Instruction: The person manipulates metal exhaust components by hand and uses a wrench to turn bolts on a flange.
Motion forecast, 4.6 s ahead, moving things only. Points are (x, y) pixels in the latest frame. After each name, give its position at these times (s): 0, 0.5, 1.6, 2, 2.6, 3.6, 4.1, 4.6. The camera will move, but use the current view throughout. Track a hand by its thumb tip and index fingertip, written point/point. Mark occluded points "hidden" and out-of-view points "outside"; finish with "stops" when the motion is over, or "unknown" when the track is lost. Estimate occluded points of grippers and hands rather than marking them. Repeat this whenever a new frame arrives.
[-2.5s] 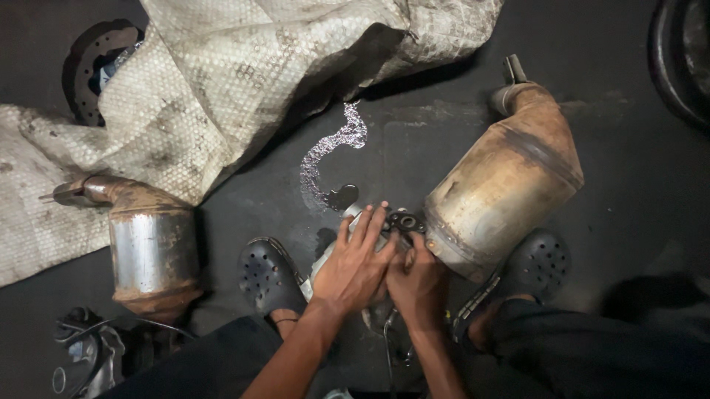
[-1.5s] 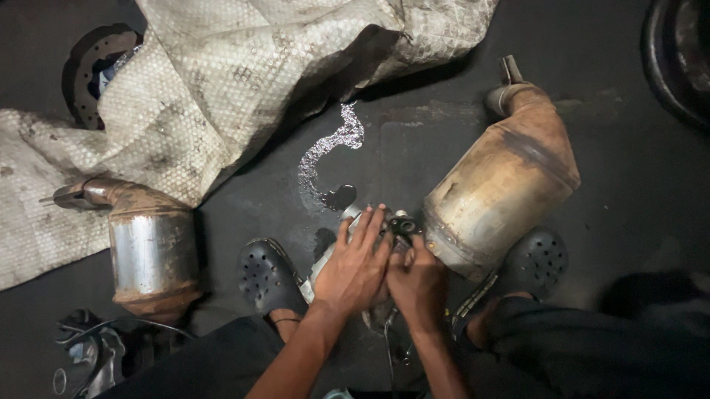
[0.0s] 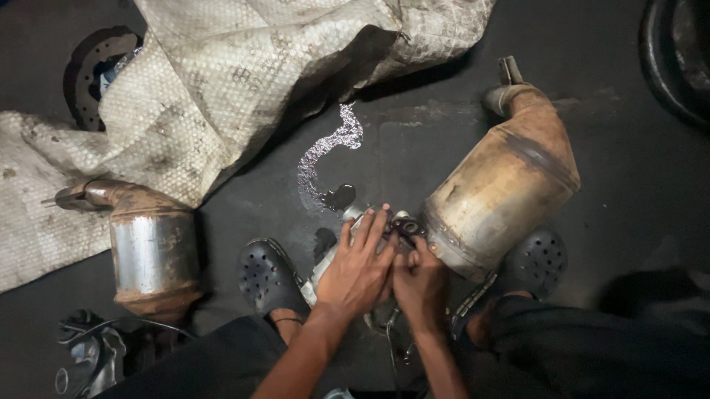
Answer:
left hand: (387, 273)/(391, 232) (388, 273)/(392, 235) (387, 270)/(390, 231) (390, 268)/(393, 230) (393, 266)/(393, 231) (393, 257)/(387, 225) (376, 241)/(368, 216) (380, 246)/(364, 211)
right hand: (402, 254)/(404, 239) (401, 251)/(404, 238) (401, 251)/(401, 237) (403, 251)/(404, 236) (402, 252)/(404, 234) (401, 250)/(408, 237) (412, 241)/(415, 238) (472, 294)/(468, 291)

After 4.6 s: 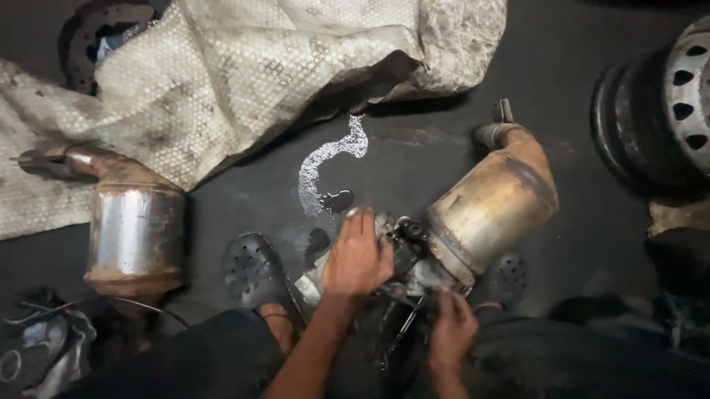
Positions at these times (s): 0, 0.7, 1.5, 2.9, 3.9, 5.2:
rusty catalytic converter with attached turbocharger: (460, 231) (476, 246) (474, 239) (489, 227) (484, 225) (481, 224)
silver double-ended ring wrench: hidden hidden (619, 349) (489, 291) (472, 281) (391, 189)
left hand: (383, 241)/(370, 209) (401, 290)/(406, 231) (392, 256)/(396, 215) (393, 250)/(396, 213) (393, 248)/(395, 212) (393, 254)/(389, 220)
right hand: (444, 295)/(439, 293) (418, 301)/(435, 311) (699, 385)/(668, 358) (481, 293)/(476, 281) (467, 283)/(462, 272) (364, 173)/(375, 161)

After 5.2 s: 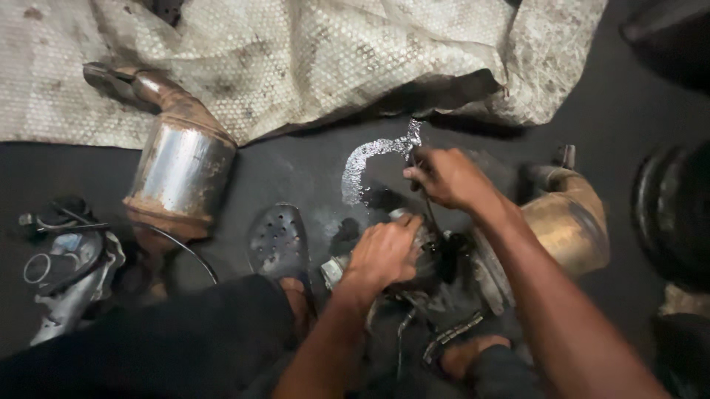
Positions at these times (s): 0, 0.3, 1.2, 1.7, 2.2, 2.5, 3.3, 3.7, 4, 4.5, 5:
silver double-ended ring wrench: (425, 195) (423, 195) (418, 195) (431, 206) (435, 195) (423, 203) (443, 234) (445, 237) (509, 212) (521, 247) (512, 245)
right hand: (405, 172)/(416, 164) (403, 164)/(411, 165) (421, 202)/(419, 186) (431, 210)/(433, 197) (427, 203)/(432, 186) (417, 204)/(425, 190) (446, 235)/(440, 221) (448, 242)/(450, 226) (500, 216)/(510, 199) (439, 251)/(468, 222) (446, 240)/(470, 219)

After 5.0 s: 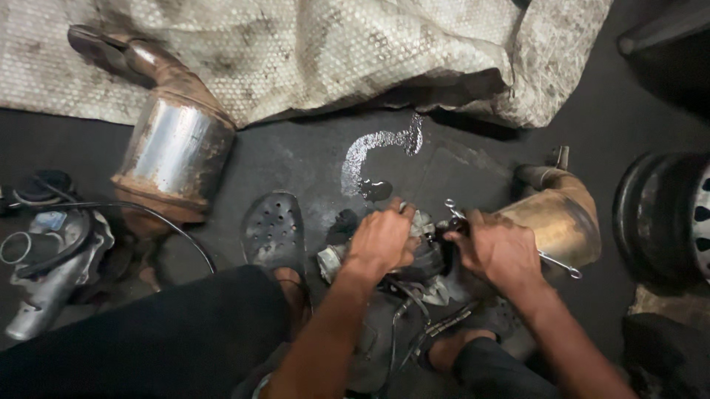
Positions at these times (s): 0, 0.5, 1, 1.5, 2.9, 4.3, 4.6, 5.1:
silver double-ended ring wrench: (513, 241) (512, 244) (519, 214) (518, 210) (578, 233) (515, 213) (496, 212) (476, 210)
left hand: (413, 246)/(405, 216) (412, 248)/(407, 217) (408, 241)/(403, 210) (408, 242)/(401, 211) (411, 245)/(410, 210) (415, 238)/(412, 199) (411, 236)/(409, 196) (411, 242)/(406, 200)
right hand: (449, 235)/(472, 215) (445, 235)/(470, 214) (447, 233)/(473, 214) (451, 226)/(478, 214) (588, 222)/(573, 200) (456, 219)/(471, 201) (442, 221)/(462, 209) (435, 219)/(448, 208)

